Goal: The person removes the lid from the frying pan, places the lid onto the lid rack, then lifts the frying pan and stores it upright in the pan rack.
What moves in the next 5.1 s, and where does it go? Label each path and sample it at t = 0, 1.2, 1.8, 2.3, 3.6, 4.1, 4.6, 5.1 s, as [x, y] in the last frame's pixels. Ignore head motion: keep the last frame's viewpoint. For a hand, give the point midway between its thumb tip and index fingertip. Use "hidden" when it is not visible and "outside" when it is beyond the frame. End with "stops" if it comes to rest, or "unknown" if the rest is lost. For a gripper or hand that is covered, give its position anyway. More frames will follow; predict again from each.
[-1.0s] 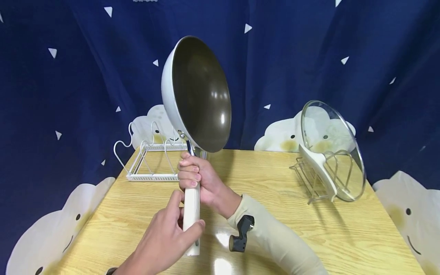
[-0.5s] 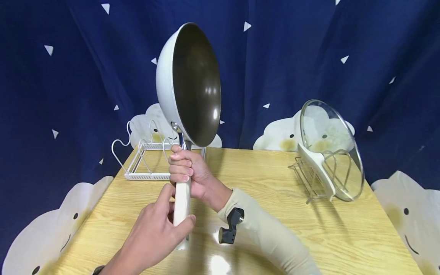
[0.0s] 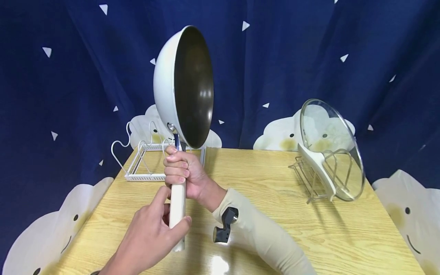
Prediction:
white frying pan: [184, 95] [169, 94] [171, 101] [172, 107] [174, 120] [176, 121] [178, 123] [180, 125]
left hand: [185, 212] [180, 209] [181, 210] [181, 209] [187, 208] [192, 207] [194, 208] [195, 209]
right hand: [175, 158] [166, 158] [168, 161] [169, 162] [173, 167] [177, 167] [180, 169] [182, 170]

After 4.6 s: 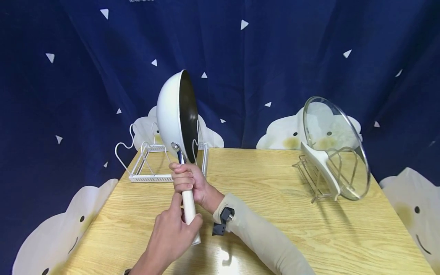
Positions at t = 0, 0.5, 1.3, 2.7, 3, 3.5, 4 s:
white frying pan: [178, 124] [180, 126] [182, 132] [184, 140] stops
left hand: [195, 209] [197, 209] [201, 212] [204, 217] [205, 218] [203, 216] [200, 217]
right hand: [181, 170] [183, 171] [186, 176] [189, 183] [190, 184] [189, 184] [185, 186]

